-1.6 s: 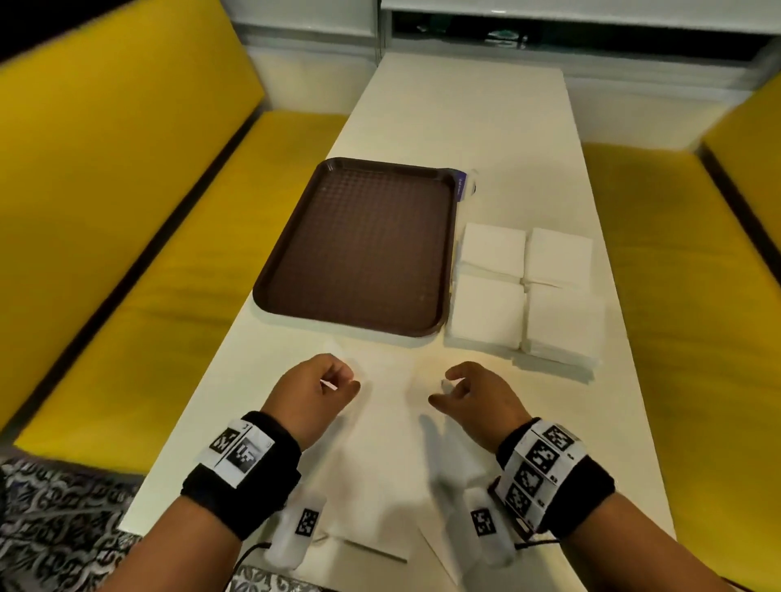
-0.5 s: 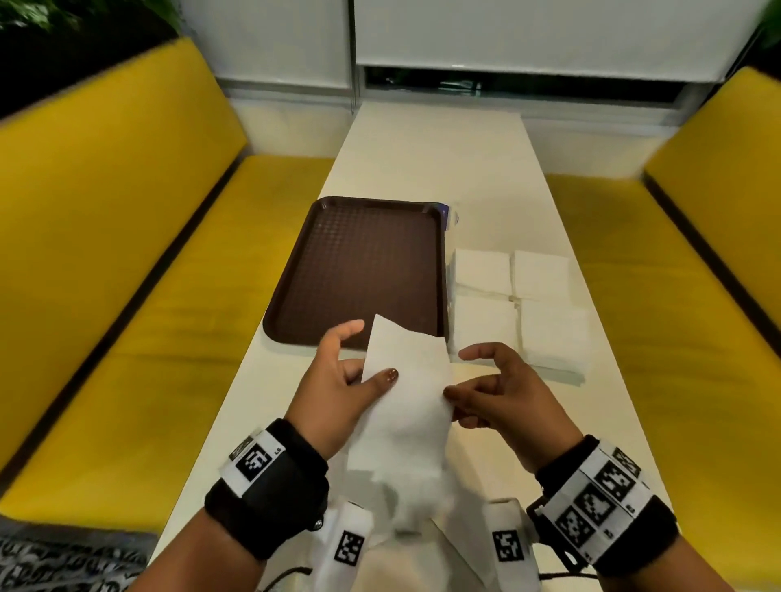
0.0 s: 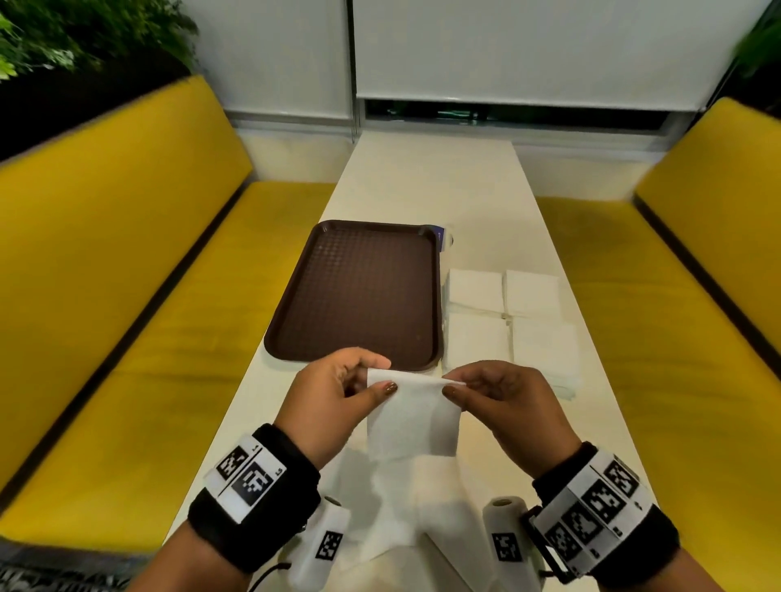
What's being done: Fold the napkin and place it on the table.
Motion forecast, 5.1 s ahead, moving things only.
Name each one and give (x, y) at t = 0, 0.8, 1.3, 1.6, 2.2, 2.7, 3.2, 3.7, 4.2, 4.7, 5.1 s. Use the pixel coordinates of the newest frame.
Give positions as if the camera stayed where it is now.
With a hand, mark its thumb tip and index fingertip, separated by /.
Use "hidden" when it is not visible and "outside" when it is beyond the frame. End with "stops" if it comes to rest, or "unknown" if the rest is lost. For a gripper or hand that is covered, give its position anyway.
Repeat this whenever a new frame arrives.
white paper napkin: (414, 415) (430, 389) (436, 380) (430, 382) (460, 407) (474, 417) (488, 373) (484, 340) stops
left hand: (392, 381)/(390, 365) (404, 366)/(416, 362) (397, 354)/(418, 358) (409, 371)/(417, 359) (423, 399)/(427, 404) (483, 356)/(475, 362) (471, 353)/(463, 344) (454, 342)/(453, 336) (453, 343)/(452, 338) (428, 345)/(428, 350) (350, 416)/(342, 415)
right hand: (445, 388)/(443, 383) (464, 363)/(468, 374) (467, 359)/(480, 392) (462, 360)/(473, 391) (470, 367)/(469, 377) (480, 374)/(479, 381) (525, 348)/(518, 352) (518, 313)/(520, 319) (534, 334)/(536, 336) (492, 366)/(496, 369) (421, 424)/(431, 420)

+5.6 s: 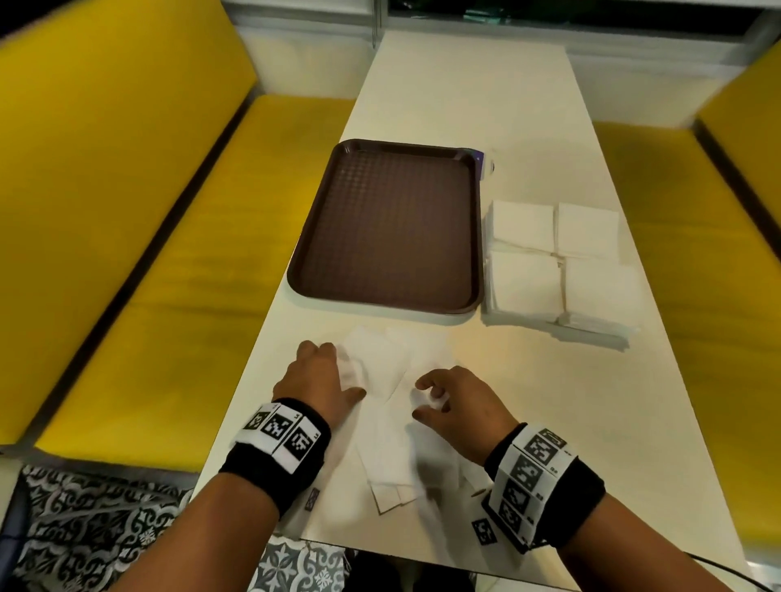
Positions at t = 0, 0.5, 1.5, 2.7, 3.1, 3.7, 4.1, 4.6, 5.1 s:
white paper napkin: (348, 403) (351, 380) (501, 197) (507, 174) (495, 196) (526, 231) (524, 239) (518, 253) (509, 238)
left hand: (364, 387)/(332, 355) (332, 361)/(315, 366) (526, 101)/(538, 44) (576, 61)/(547, 81) (567, 93)/(547, 112) (595, 120)/(556, 133) (559, 158)/(569, 173) (549, 175)/(560, 195) (578, 201)/(564, 176)
right hand: (413, 405)/(415, 382) (412, 404)/(418, 390) (621, 136)/(647, 84) (726, 124)/(667, 177) (702, 121)/(667, 126) (678, 144)/(685, 129) (669, 178)/(713, 132) (656, 227)/(674, 206) (706, 199)/(682, 140)

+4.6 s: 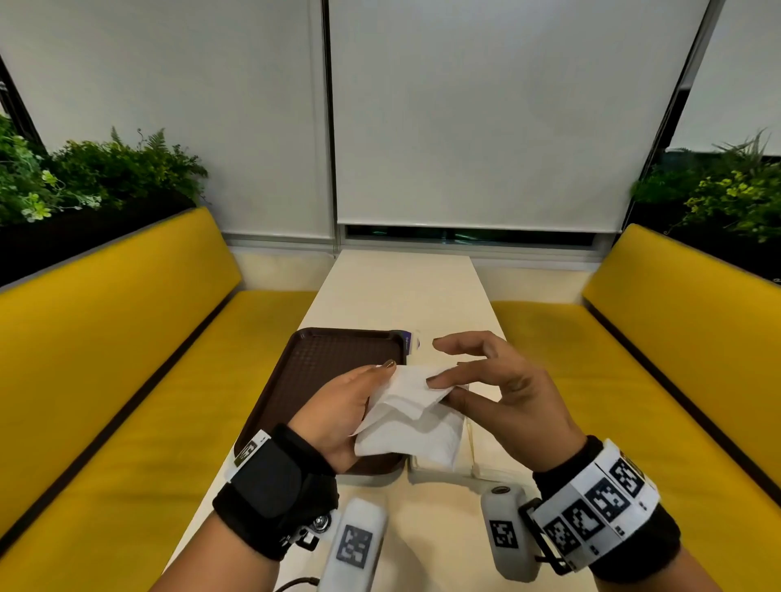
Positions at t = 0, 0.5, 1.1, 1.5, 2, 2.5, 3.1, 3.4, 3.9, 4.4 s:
white paper napkin: (412, 415) (406, 402) (419, 382) (410, 380) (415, 412) (421, 435) (429, 438) (438, 426) (463, 400) (445, 430)
left hand: (393, 367)/(411, 376) (406, 383)/(408, 365) (422, 398)/(413, 360) (413, 398)/(399, 363) (406, 385)/(399, 372) (419, 398)/(417, 396) (407, 385)/(420, 391) (414, 381)/(425, 386) (435, 418)/(425, 406) (421, 450)/(412, 441)
right hand: (439, 397)/(433, 387) (466, 379)/(445, 350) (449, 369)/(455, 345) (448, 383)/(448, 363) (434, 392)/(426, 381) (429, 393)/(428, 397) (467, 403)/(464, 404) (462, 423)/(458, 427) (487, 413)/(486, 419) (488, 450)/(487, 442)

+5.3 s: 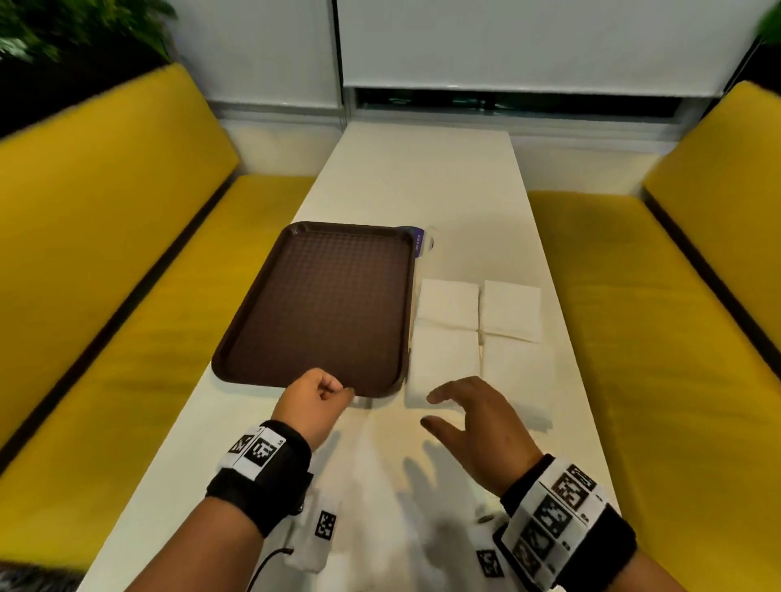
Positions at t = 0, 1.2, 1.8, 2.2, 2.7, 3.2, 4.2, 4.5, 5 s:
white paper napkin: (372, 488) (311, 493) (302, 444) (312, 441) (324, 444) (313, 461) (411, 446) (453, 441) (499, 397)
left hand: (350, 387)/(339, 392) (297, 462)/(290, 443) (295, 411)/(301, 399) (298, 392)/(296, 369) (303, 386)/(302, 362) (286, 389)/(302, 372) (411, 385)/(406, 371) (447, 369)/(446, 365) (466, 344)/(474, 354)
right hand: (420, 417)/(424, 396) (340, 446)/(348, 432) (353, 392)/(363, 377) (371, 386)/(394, 360) (388, 382)/(385, 362) (387, 370)/(380, 386) (437, 370)/(435, 373) (489, 374)/(488, 370) (529, 391)/(533, 385)

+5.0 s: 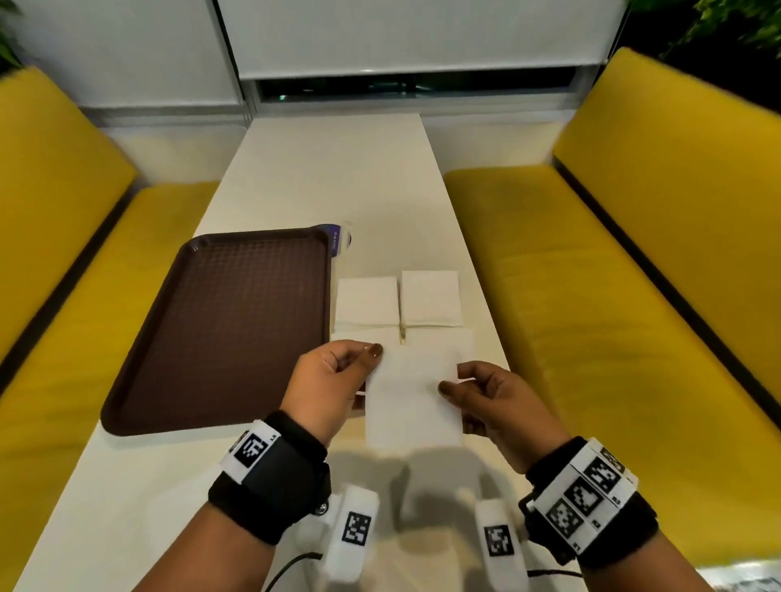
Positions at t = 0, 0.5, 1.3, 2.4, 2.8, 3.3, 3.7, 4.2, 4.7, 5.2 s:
white paper napkin: (414, 397) (441, 356) stops
white paper napkin: hidden hidden hidden (314, 541) (329, 522) (283, 456) (257, 434) (239, 491) (232, 479) (238, 456)
left hand: (375, 348)/(385, 356) (367, 331)/(373, 334) (325, 366)/(332, 372) (232, 547)/(229, 519) (236, 544)/(229, 519) (245, 459)/(241, 452) (200, 423)/(214, 421) (159, 417)/(171, 422) (165, 428)/(166, 369) (164, 435)/(160, 361)
right hand: (444, 384)/(447, 378) (466, 358)/(470, 365) (422, 384)/(434, 392) (316, 530)/(326, 527) (331, 485)/(343, 454) (300, 438)/(329, 385) (314, 418)/(312, 402) (324, 391)/(269, 419) (322, 389)/(279, 407) (278, 415)/(289, 369)

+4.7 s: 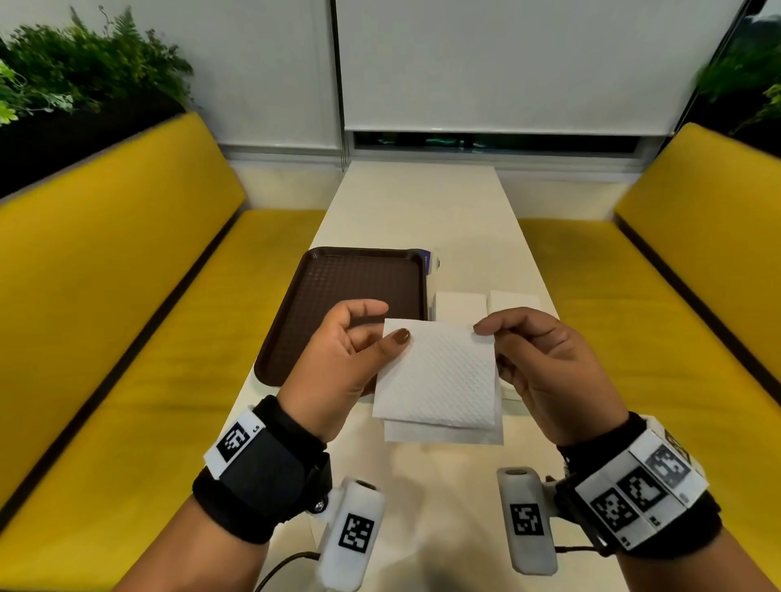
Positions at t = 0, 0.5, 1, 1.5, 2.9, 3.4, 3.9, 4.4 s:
white paper napkin: (438, 380) (433, 372) (404, 396) (408, 398) (452, 396) (507, 391) (521, 397) (529, 355)
left hand: (404, 338)/(391, 308) (401, 343)/(379, 306) (378, 362)/(393, 362) (374, 356)/(385, 351) (424, 347)/(427, 342) (466, 354)/(469, 354) (495, 376)/(495, 380) (492, 360)/(492, 363)
right hand: (493, 335)/(478, 333) (459, 349)/(461, 323) (442, 349)/(442, 318) (423, 357)/(428, 357) (491, 364)/(489, 342) (545, 364)/(533, 362) (532, 362)/(527, 376) (551, 349)/(557, 350)

